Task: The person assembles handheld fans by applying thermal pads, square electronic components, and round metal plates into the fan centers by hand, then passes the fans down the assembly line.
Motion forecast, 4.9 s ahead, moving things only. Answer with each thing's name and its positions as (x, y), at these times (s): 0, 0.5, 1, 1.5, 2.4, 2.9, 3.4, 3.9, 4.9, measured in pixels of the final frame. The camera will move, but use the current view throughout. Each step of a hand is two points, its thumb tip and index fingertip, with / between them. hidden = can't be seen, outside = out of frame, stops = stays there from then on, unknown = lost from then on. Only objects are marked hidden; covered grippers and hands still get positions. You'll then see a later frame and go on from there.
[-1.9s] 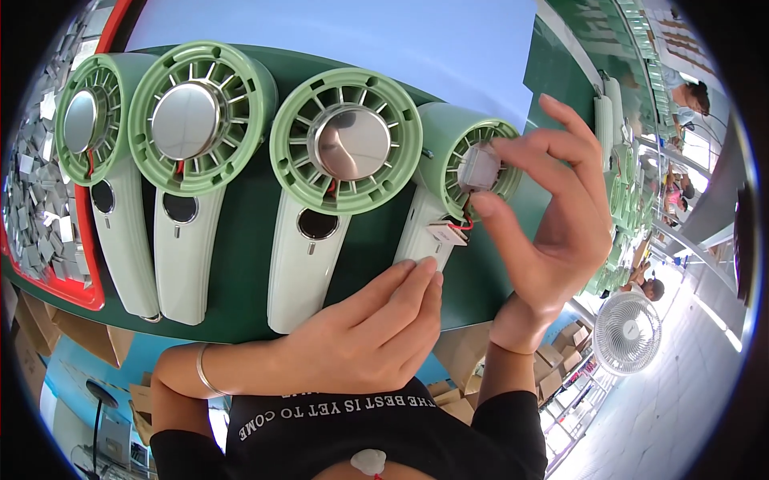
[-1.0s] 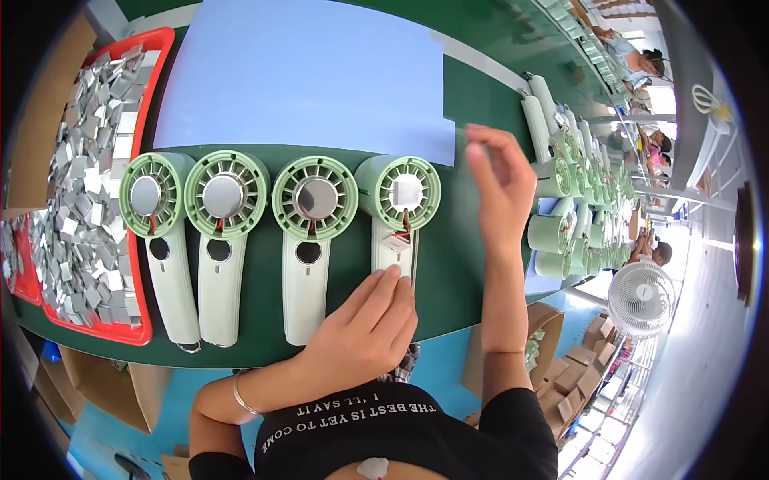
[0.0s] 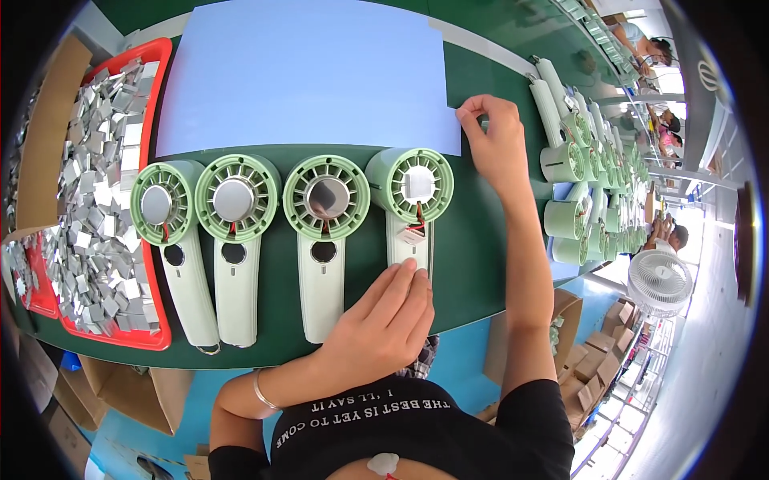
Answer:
small blue thermal pad: (454, 115) (453, 118) (480, 144) (411, 191) (418, 185) stops
white square wired cooling chip: (411, 236) (411, 236) (411, 236) (411, 236) (411, 236) (411, 236) (418, 230) (425, 223) (424, 203)
left hand: (414, 304)/(417, 289) (415, 305)/(416, 288) (413, 306)/(416, 289) (414, 307)/(416, 293) (414, 304)/(417, 292) (414, 305)/(417, 292) (412, 312)/(415, 289) (392, 259)/(390, 233) (396, 211)/(393, 200)
right hand: (459, 114)/(466, 109) (456, 119)/(468, 111) (483, 143)/(502, 140) (424, 193)/(447, 191) (431, 186)/(459, 186) (431, 194)/(442, 179) (441, 239)/(406, 226) (430, 231)/(431, 208) (432, 210)/(433, 193)

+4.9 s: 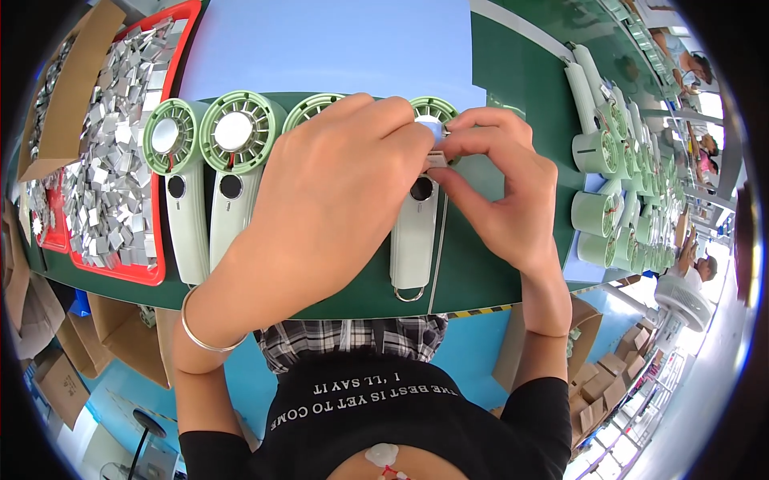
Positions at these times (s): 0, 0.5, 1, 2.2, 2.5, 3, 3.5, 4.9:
white square wired cooling chip: (436, 158) (438, 152) (440, 146) (435, 133) (426, 139) stops
left hand: (404, 163)/(402, 151) (417, 159)/(408, 147) (412, 225)/(425, 189) (420, 258)/(424, 239) stops
right hand: (448, 172)/(447, 151) (448, 170)/(449, 146) (448, 160)/(452, 137) (439, 152)/(441, 121) (435, 158)/(434, 127) (507, 102)/(513, 91) (491, 100)/(496, 96) (490, 103)/(498, 96)

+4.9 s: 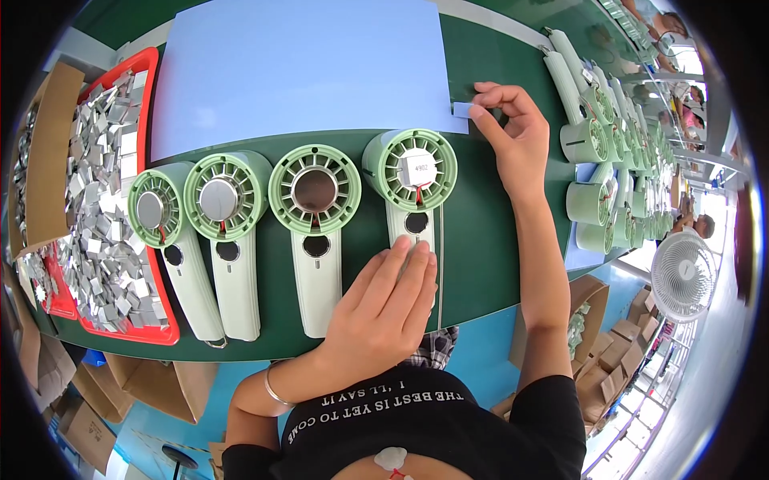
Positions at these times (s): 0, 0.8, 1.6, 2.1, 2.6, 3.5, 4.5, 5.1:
small blue thermal pad: (463, 110) (417, 173) (424, 170) (422, 170) (416, 164) stops
round shiny metal cap: hidden hidden hidden hidden hidden hidden (25, 202) (403, 295)
left hand: (421, 284)/(423, 261) (427, 288)/(426, 262) (428, 287)/(427, 264) (427, 287)/(427, 264) (428, 288)/(427, 265) (79, 196)/(60, 166) (24, 227)/(34, 216) (379, 296)/(376, 273)
right hand: (472, 110)/(479, 101) (433, 173)/(461, 171) (439, 166)/(471, 171) (440, 169)/(471, 172) (439, 189)/(444, 156) (451, 180)/(460, 135) (460, 184)/(470, 146) (425, 273)/(417, 227)

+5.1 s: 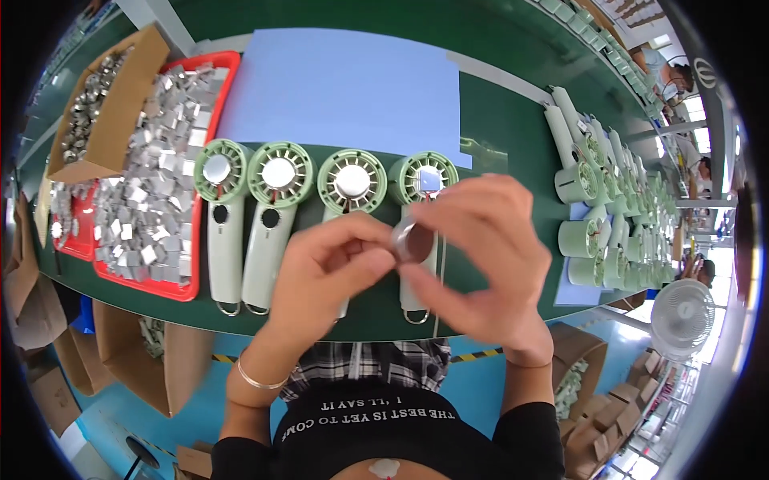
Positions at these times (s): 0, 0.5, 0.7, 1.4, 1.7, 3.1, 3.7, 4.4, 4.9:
mint green handheld fan: (220, 217) (220, 217) (220, 217) (220, 217) (220, 217) (227, 218) (159, 232) (33, 257) (46, 241)
mint green handheld fan: (269, 222) (269, 222) (269, 222) (269, 222) (269, 222) (286, 221) (228, 224) (43, 234) (58, 220)
round shiny metal cap: (413, 241) (434, 179) (427, 179) (417, 176) (422, 176) (423, 188) stops
left hand: (391, 268)/(391, 252) (432, 308)/(436, 276) (436, 309)/(439, 277) (437, 308)/(438, 285) (435, 307)/(437, 281) (305, 248)/(265, 215) (245, 277)/(197, 238) (52, 250)/(43, 247) (67, 231)/(58, 231)
right hand: (430, 257)/(427, 205) (455, 201)/(448, 165) (452, 204)/(446, 170) (448, 208)/(449, 179) (449, 204)/(448, 178) (428, 219)/(452, 150) (432, 205)/(467, 147) (491, 252)/(543, 228) (486, 281)/(531, 259)

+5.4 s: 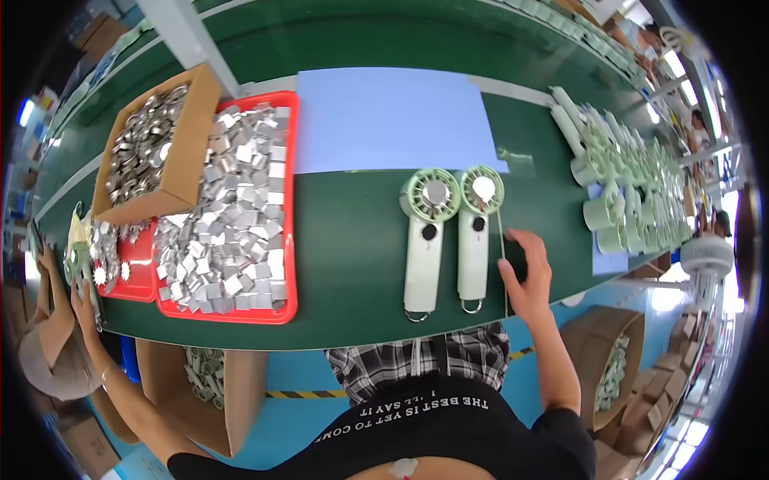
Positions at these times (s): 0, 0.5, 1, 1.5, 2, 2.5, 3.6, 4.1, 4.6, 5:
mint green handheld fan: (77, 274) (76, 290) stops
mint green handheld fan: (428, 238) (428, 238) (398, 240) (386, 233) (239, 328) (43, 232) (88, 197) hidden hidden hidden
mint green handheld fan: (476, 230) (464, 232) (442, 242) (431, 235) (309, 339) (56, 202) (101, 186) hidden hidden hidden
mint green handheld fan: hidden hidden hidden hidden hidden hidden hidden (615, 211) (608, 211) (624, 225)
round shiny metal cap: (483, 188) (472, 192) (455, 206) (446, 203) (271, 337) (42, 175) hidden hidden hidden hidden
left hand: (76, 283)/(67, 277) (419, 303)/(407, 266) (433, 276)/(415, 259) (430, 268)/(401, 238) (321, 388)/(275, 335) (65, 230)/(51, 226) (105, 194)/(95, 196) (83, 198)/(74, 201) (84, 273)/(66, 251) (348, 334)/(322, 300)
right hand: (503, 262)/(512, 231) (455, 250)/(477, 217) (445, 254)/(461, 231) (460, 238)/(456, 216) (433, 298)/(420, 264) (416, 341)/(387, 292) (411, 342)/(380, 299) (391, 355)/(363, 309) (591, 210)/(616, 225) (620, 227)/(644, 229)

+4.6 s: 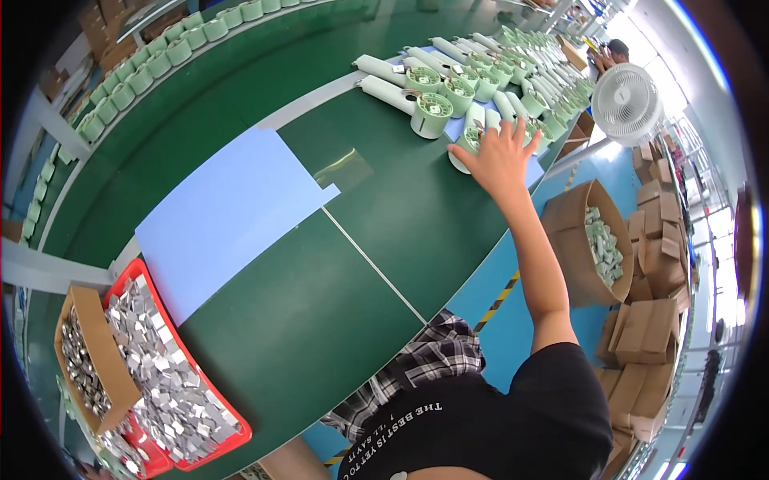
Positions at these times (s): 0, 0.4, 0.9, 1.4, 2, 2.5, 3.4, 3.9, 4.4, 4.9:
mint green handheld fan: (471, 136) (491, 143) (351, 322) (304, 309) (304, 309) (304, 309) (304, 309) (304, 309) (304, 299) (301, 302)
toothed round metal plate: hidden hidden hidden hidden hidden (261, 358) (295, 281) (294, 283) (294, 278) (296, 284)
left hand: (119, 479)/(101, 472) (268, 436)/(235, 423) (359, 353)/(310, 330) (172, 435)/(154, 432) (152, 458)/(137, 454) (265, 374)/(238, 367) (315, 320)/(293, 306) (317, 321)/(296, 301) (314, 317)/(295, 303) (319, 317)/(306, 307)
right hand: (452, 148)/(491, 139) (489, 147)/(518, 128) (381, 265)/(346, 298) (337, 230)/(277, 240) (347, 255)/(311, 250) (345, 313)/(301, 284) (305, 266)/(287, 260) (304, 270)/(282, 268) (298, 281)/(274, 257) (290, 287)/(273, 266)

